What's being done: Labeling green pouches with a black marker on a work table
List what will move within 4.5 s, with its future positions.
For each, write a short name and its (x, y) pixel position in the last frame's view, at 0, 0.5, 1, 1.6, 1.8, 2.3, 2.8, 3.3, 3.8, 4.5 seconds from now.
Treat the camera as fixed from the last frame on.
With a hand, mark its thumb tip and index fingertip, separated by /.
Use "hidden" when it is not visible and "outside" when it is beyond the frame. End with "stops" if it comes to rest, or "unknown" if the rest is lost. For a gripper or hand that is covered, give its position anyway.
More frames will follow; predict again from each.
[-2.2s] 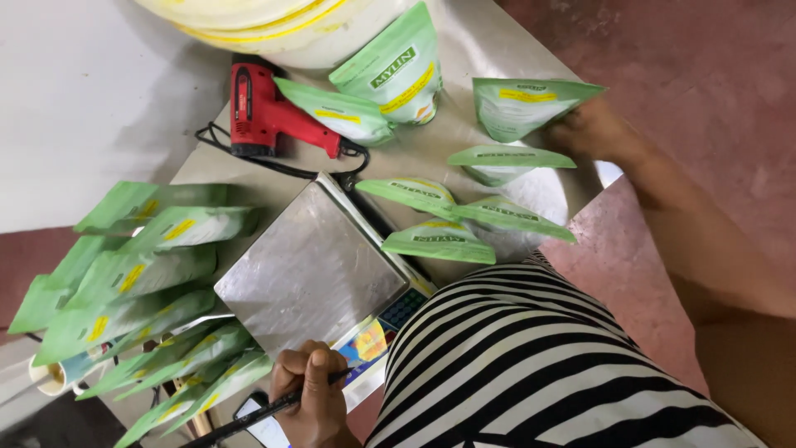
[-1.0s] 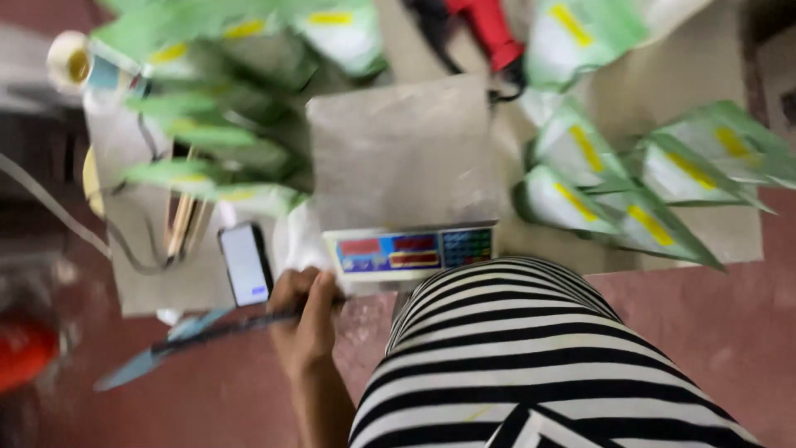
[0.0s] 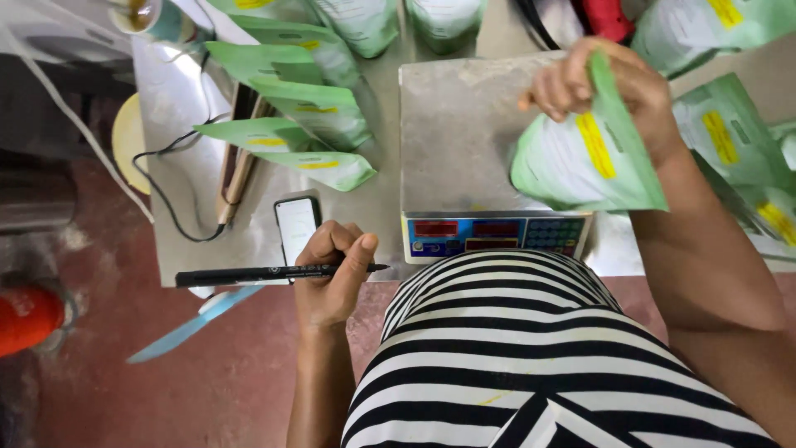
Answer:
black marker: (276, 273) (286, 220) (296, 218) (390, 214) (392, 213) (403, 215) (405, 217) (403, 222) (401, 224) (396, 218)
green pouch with yellow label: (587, 156) (572, 152) (566, 133) (497, 182) (495, 185) stops
left hand: (371, 237)/(347, 268) (384, 193)/(355, 225) (430, 203)/(399, 226) (516, 210)/(459, 226) (503, 198)/(464, 225) (500, 201)/(465, 227) (501, 203)/(464, 229) (505, 200)/(466, 228) stops
right hand: (595, 67)/(585, 100) (621, 232)/(630, 117) (531, 215)/(546, 164) (510, 260)/(495, 209) (504, 262)/(487, 231) (504, 263)/(490, 233) (503, 264)/(488, 231) (504, 266)/(490, 232) (500, 267)/(487, 233) (499, 263)/(484, 225)

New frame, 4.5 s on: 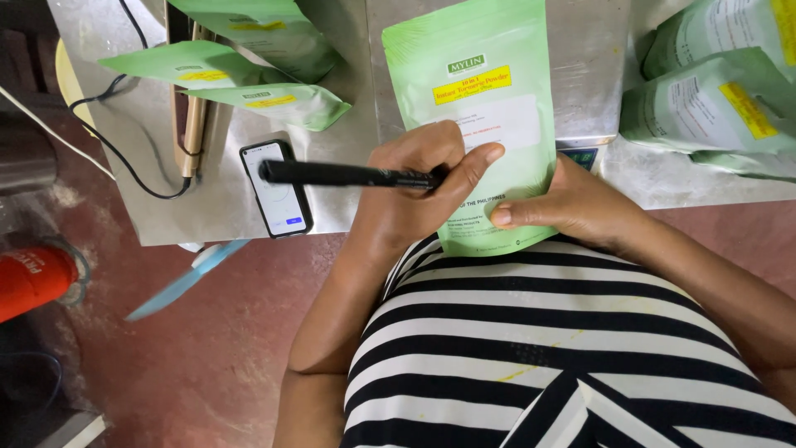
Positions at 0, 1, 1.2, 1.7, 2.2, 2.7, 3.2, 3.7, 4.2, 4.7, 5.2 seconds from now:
black marker: (353, 175) (371, 149) (361, 152) (364, 155) (356, 180) (364, 184) (369, 184) (363, 182) (367, 186) (357, 174) (364, 180)
left hand: (494, 144)/(438, 179) (476, 148)/(430, 171) (475, 144)/(425, 171) (485, 139)/(446, 169) (477, 148)/(432, 187) (480, 146)/(435, 189) (481, 151)/(437, 188) (485, 145)/(439, 184) stops
right hand: (487, 219)/(471, 171) (497, 213)/(487, 156) (491, 215)/(480, 143) (481, 218)/(472, 169) (482, 222)/(470, 174) (482, 221)/(471, 174) (484, 221)/(471, 177) (490, 223)/(475, 176) (488, 223)/(473, 175) (484, 222)/(470, 171) (479, 217)/(466, 170)

